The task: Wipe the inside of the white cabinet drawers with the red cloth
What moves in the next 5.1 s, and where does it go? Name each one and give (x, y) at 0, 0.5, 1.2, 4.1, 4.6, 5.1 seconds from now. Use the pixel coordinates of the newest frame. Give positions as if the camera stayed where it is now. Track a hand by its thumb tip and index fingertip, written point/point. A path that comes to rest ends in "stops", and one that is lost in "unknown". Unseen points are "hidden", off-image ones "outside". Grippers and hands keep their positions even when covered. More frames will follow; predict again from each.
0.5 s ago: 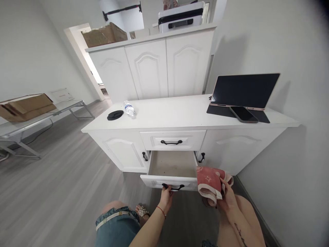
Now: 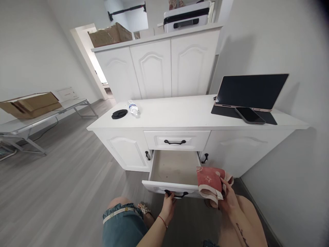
red cloth: hidden (197, 174) (165, 173) (165, 175) (155, 186) (171, 185)

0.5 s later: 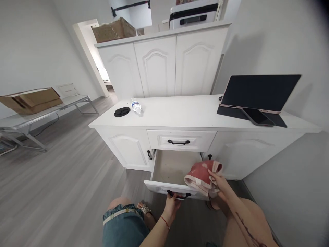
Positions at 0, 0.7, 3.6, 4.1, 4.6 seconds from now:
red cloth: (202, 176) (167, 173) (168, 175) (158, 187) (174, 186)
right hand: (204, 168)/(206, 169) (170, 179)/(167, 171) (170, 175)/(167, 174) (155, 193)/(151, 190) (170, 197)/(164, 193)

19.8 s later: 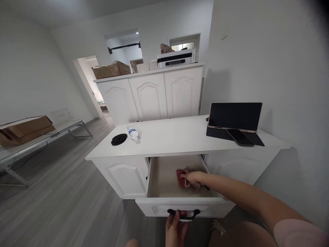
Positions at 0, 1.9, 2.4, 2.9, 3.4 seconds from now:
red cloth: (185, 178) (170, 187) (203, 187) (193, 187) (154, 191)
white drawer with black handle: (184, 207) (182, 189) stops
left hand: (179, 210)/(177, 211) (179, 196)/(176, 192) (177, 196)/(175, 202) (173, 200)/(173, 202) (165, 212)/(168, 207)
right hand: (195, 191)/(182, 180) (170, 196)/(161, 189) (209, 199)/(196, 194) (204, 200)/(187, 196) (157, 208)/(149, 203)

